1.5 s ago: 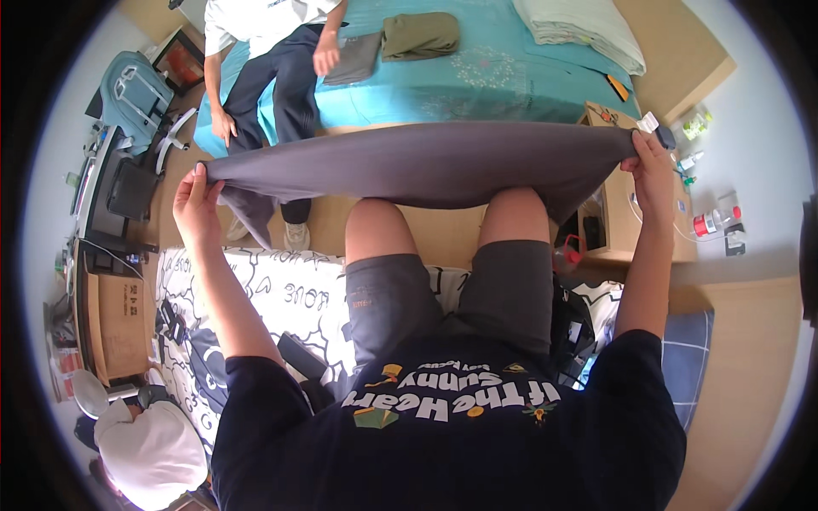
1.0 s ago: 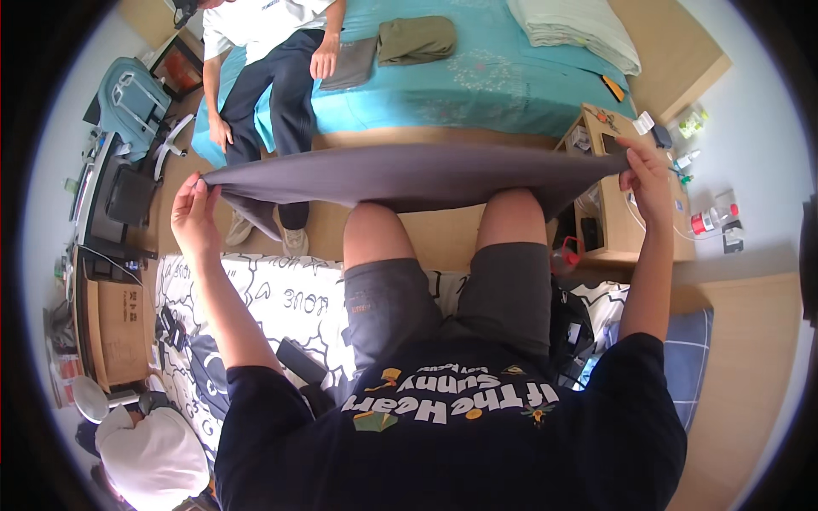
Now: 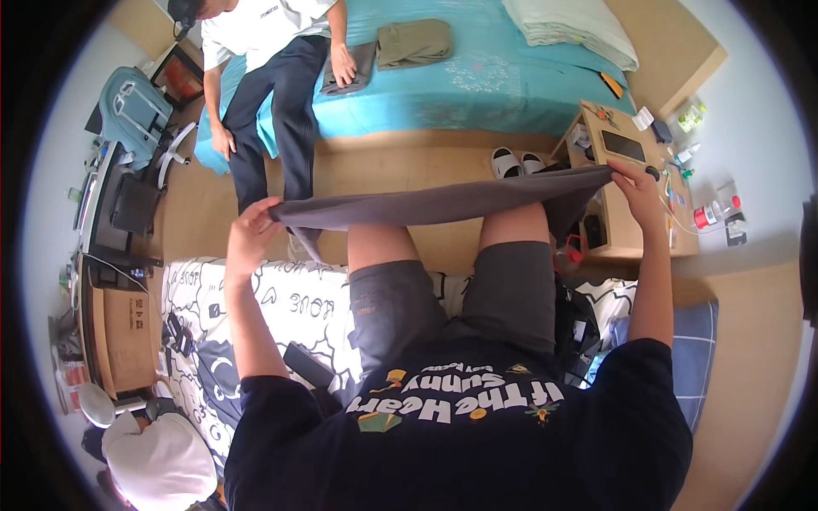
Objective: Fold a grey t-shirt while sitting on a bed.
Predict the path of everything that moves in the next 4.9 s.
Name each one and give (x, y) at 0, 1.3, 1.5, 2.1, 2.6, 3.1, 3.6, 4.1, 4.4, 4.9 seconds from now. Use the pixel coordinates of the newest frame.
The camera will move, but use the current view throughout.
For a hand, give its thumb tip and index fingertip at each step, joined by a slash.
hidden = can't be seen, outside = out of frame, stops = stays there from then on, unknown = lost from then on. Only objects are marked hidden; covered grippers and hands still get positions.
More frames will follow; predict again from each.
dark grey printed t-shirt: (435, 204) (374, 256) (437, 265) (448, 267) (448, 271) (447, 272) (446, 274) (445, 273) (458, 274) (448, 267)
left hand: (279, 226)/(278, 201) (77, 276)/(72, 267) (216, 200)/(214, 190) (317, 188)/(311, 189) (346, 310)/(349, 308) (322, 319)/(332, 309) (337, 366)/(333, 331) (321, 337)/(315, 324) (331, 356)/(317, 327) (355, 326)/(352, 308)
right hand: (615, 175)/(610, 162) (764, 178)/(760, 163) (643, 159)/(642, 153) (556, 173)/(561, 175) (566, 285)/(549, 286) (572, 282)/(559, 279) (584, 315)/(579, 288) (604, 289)/(598, 280) (630, 278)/(628, 267) (577, 301)/(575, 290)

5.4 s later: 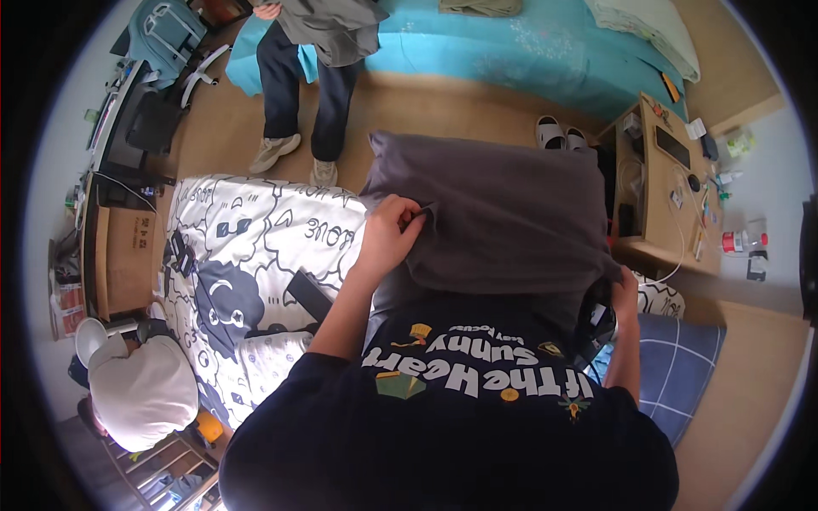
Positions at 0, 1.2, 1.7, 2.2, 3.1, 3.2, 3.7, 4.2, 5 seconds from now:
dark grey printed t-shirt: (496, 215) (493, 113) (491, 122) (497, 157) (487, 201) (486, 200) (493, 196) (484, 206) (486, 190)
left hand: (420, 219)/(415, 210) (274, 10)/outside (274, 38)/(281, 30) (271, 73)/(284, 57) (313, 215)/(313, 192) (301, 203)/(304, 183) (292, 166)/(296, 158) (331, 196)/(351, 189) (347, 113)/(347, 101)
right hand: (615, 279)/(611, 268) (702, 90)/(696, 77) (696, 96)/(694, 94) (697, 142)/(690, 126) (637, 249)/(635, 223) (645, 234)/(645, 212) (669, 195)/(661, 190) (622, 227)/(612, 218) (629, 154)/(633, 144)

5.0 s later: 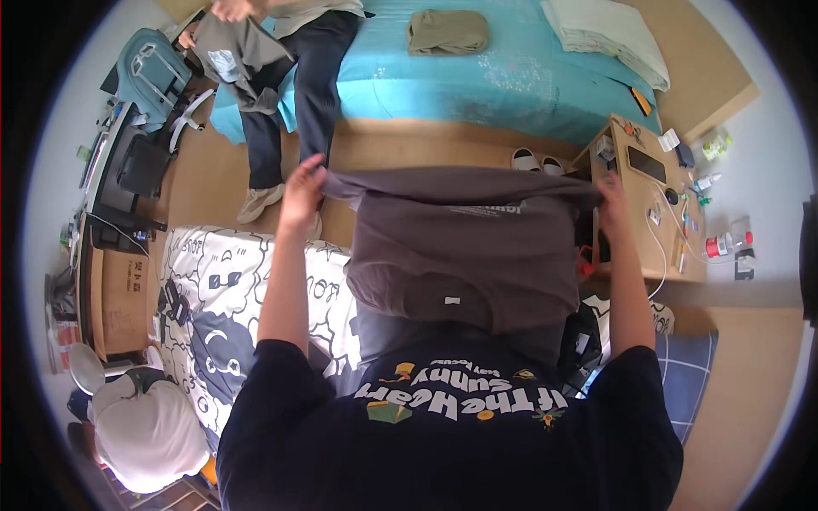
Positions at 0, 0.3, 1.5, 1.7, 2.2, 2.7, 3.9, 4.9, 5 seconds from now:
dark grey printed t-shirt: (460, 238) (465, 198) (465, 251) (465, 250) (463, 252) (460, 247) (461, 248) (469, 231) (468, 235)
left hand: (323, 172)/(322, 158) (231, 137)/(240, 121) (333, 185)/(352, 186) (337, 186)/(354, 189) (379, 193)/(372, 200) (330, 175)/(344, 177) (340, 199)/(353, 199) (268, 200)/(285, 182) (267, 204)/(283, 186)
right hand: (601, 182)/(605, 170) (670, 150)/(663, 127) (591, 201)/(591, 203) (590, 201)/(592, 209) (586, 201)/(590, 205) (612, 191)/(609, 190) (598, 200)/(593, 204) (638, 209)/(630, 201) (638, 210)/(631, 201)

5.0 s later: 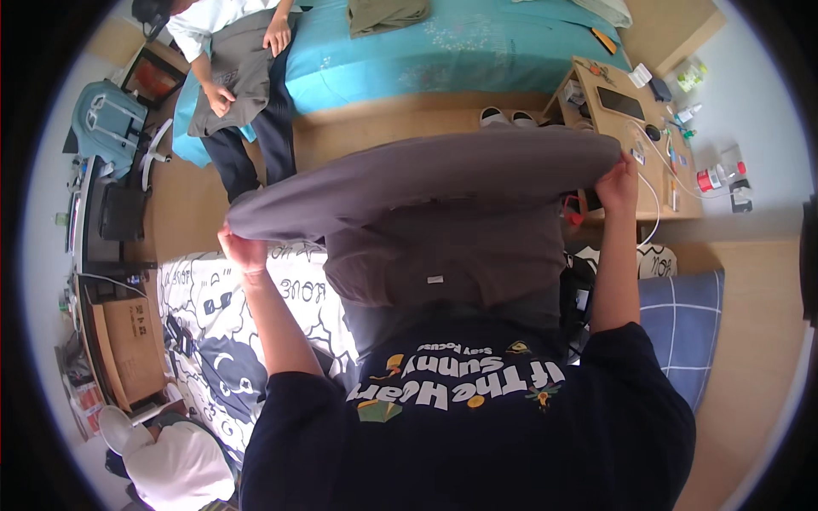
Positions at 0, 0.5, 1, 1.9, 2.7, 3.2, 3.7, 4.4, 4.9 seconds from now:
dark grey printed t-shirt: (437, 210) (438, 230) (436, 211) (432, 200) (443, 236) (460, 238) (452, 254) (452, 252) (458, 247)
left hand: (234, 222)/(245, 201) (286, 204)/(306, 200) (239, 201)/(260, 193) (257, 192)/(276, 177) (256, 278)/(269, 269) (274, 248)/(294, 241) (274, 285)/(293, 277) (298, 291)/(309, 284) (248, 296)/(263, 275)
right hand: (618, 152)/(609, 143) (576, 159)/(565, 162) (627, 148)/(622, 139) (580, 142)/(564, 132) (599, 209)/(597, 212) (637, 223)/(630, 215) (598, 260)/(586, 261) (574, 249)/(571, 255) (620, 242)/(612, 223)

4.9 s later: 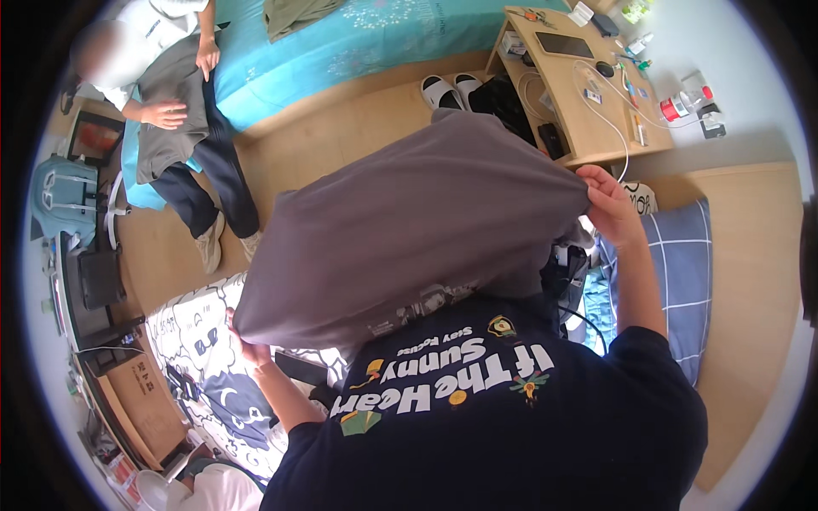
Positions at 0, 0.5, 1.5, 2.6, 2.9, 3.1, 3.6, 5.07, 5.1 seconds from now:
dark grey printed t-shirt: (415, 233) (405, 230) (387, 241) (245, 438) outside (362, 317) (396, 219) (393, 225) (391, 228)
left hand: (228, 330)/(237, 305) (238, 322)/(241, 292) (256, 320)/(266, 303) (88, 426)/(83, 409) (87, 448)/(80, 434) (97, 340)/(101, 330) (225, 201)/(224, 204) (332, 283)/(321, 255) (350, 294)/(342, 263)
right hand: (589, 192)/(576, 172) (611, 168)/(605, 151) (577, 186)/(560, 160) unknown

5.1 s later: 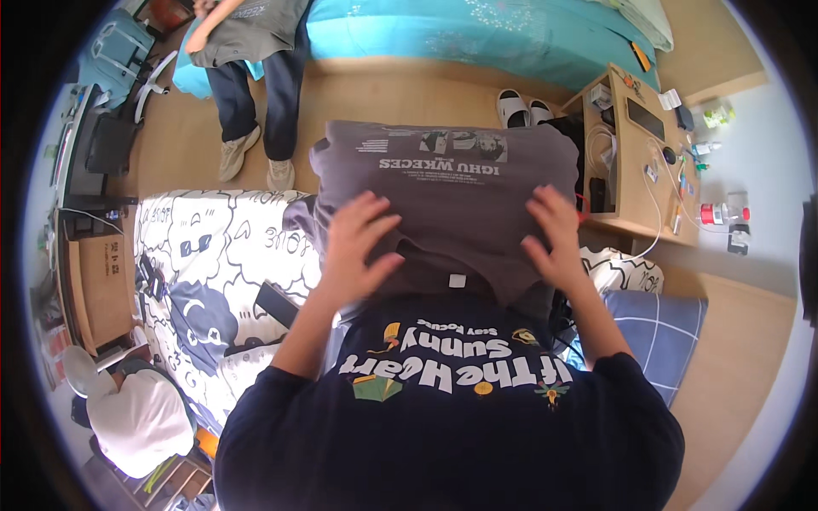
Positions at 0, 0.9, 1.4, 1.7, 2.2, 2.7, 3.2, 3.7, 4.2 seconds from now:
dark grey printed t-shirt: (447, 207) (450, 246) (456, 238) (445, 217) (448, 213) (449, 214) (445, 197) (449, 203) (451, 207)
left hand: (379, 253)/(387, 219) (366, 290)/(377, 273) (330, 278)/(345, 272) (303, 284)/(319, 284) (314, 143)/(324, 147) (333, 130)/(321, 145) (295, 101)/(303, 110) (316, 118)/(327, 114) (327, 119)/(342, 129)
right hand: (531, 240)/(537, 209) (522, 297)/(505, 285) (573, 267)/(560, 252) (573, 281)/(576, 265) (586, 161)/(573, 158) (591, 140)/(583, 136) (605, 133)/(595, 118) (603, 142)/(595, 121) (606, 153)/(599, 131)

